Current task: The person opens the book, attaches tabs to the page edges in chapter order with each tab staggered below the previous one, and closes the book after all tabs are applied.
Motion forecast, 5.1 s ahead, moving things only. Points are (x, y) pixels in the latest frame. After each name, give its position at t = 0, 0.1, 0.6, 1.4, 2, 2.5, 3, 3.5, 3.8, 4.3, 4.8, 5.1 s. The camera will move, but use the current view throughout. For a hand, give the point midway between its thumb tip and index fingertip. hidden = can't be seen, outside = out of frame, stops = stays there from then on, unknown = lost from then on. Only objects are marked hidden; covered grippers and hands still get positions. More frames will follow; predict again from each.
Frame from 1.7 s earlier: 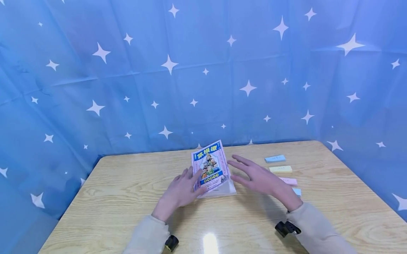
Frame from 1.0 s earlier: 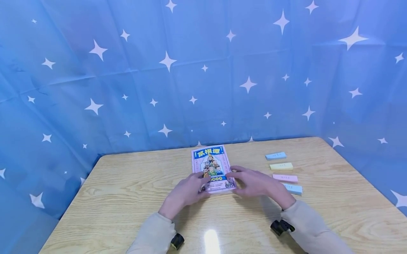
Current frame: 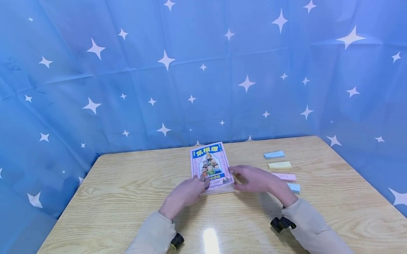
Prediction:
illustrated paperback book: (212, 168) (212, 167) (212, 168) (212, 167) (211, 167) (211, 167) (210, 166) (207, 168) (203, 168) (197, 168) (201, 171) (204, 173)
left hand: (212, 187) (211, 187) (209, 187) (208, 186) (214, 181) (208, 177) (203, 166) (203, 169) (198, 169) (189, 174) (197, 184) (202, 186)
right hand: (234, 177) (234, 175) (235, 170) (234, 164) (230, 168) (231, 166) (228, 171) (216, 177) (213, 183) (217, 184) (224, 185) (228, 183)

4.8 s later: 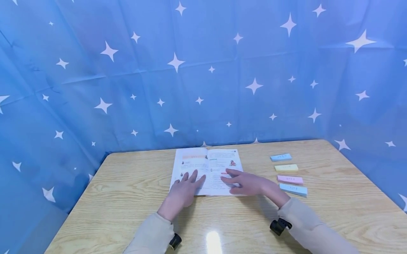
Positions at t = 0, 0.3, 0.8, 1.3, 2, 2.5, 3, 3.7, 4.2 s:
right hand: (230, 185) (234, 184) (215, 163) (211, 157) (212, 160) (213, 170) (216, 185) (220, 206) (221, 193)

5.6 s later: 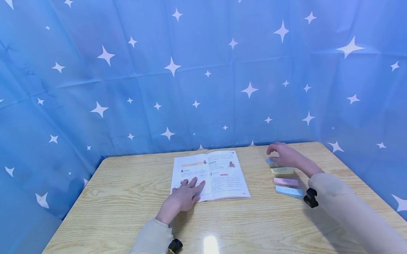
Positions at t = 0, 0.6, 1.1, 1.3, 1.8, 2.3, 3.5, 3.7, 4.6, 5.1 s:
blue sticky tab pad: (274, 160) (276, 160) (276, 160) (275, 158) (263, 159) (249, 164) (227, 171) (227, 170) (215, 167) (194, 161)
right hand: (273, 157) (281, 162) (281, 163) (279, 161) (269, 161) (255, 165) (235, 173) (236, 172) (239, 169) (239, 169)

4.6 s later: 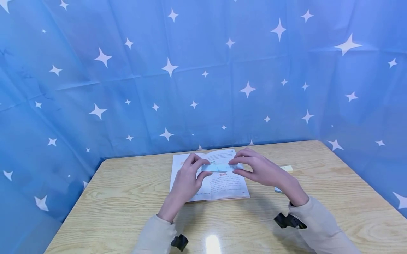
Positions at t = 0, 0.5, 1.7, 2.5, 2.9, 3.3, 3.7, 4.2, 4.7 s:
blue sticky tab pad: (212, 168) (192, 162) (155, 165) (152, 170) stops
single blue sticky tab: (230, 167) (230, 167) (229, 165) (233, 163) (236, 162) (236, 156) (239, 151) (243, 150) (244, 152)
left hand: (216, 169) (193, 163) (156, 166) (152, 171) (154, 164) (171, 158) (192, 158) (217, 166) (227, 170)
right hand: (237, 170) (237, 169) (237, 169) (240, 165) (243, 163) (242, 157) (244, 153) (249, 151) (249, 153)

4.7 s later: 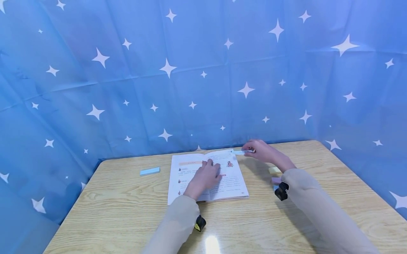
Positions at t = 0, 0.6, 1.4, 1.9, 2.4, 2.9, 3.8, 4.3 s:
left hand: (226, 170) (234, 169) (236, 165) (238, 163) (238, 163) (238, 164) (236, 167) (230, 169)
right hand: (248, 153) (248, 156) (245, 158) (245, 157) (243, 160) (242, 159) (245, 160) (240, 166)

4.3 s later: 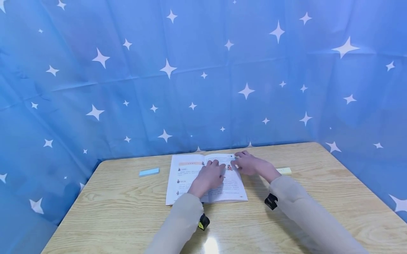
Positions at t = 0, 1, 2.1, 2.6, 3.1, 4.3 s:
single blue sticky tab: (239, 159) (240, 159) (240, 159) (238, 164) (236, 163) (195, 134)
left hand: (230, 171) (204, 184) (194, 192) (194, 192) (194, 192) (197, 166)
right hand: (239, 168) (236, 188) (238, 192) (232, 193) (230, 182) (211, 181)

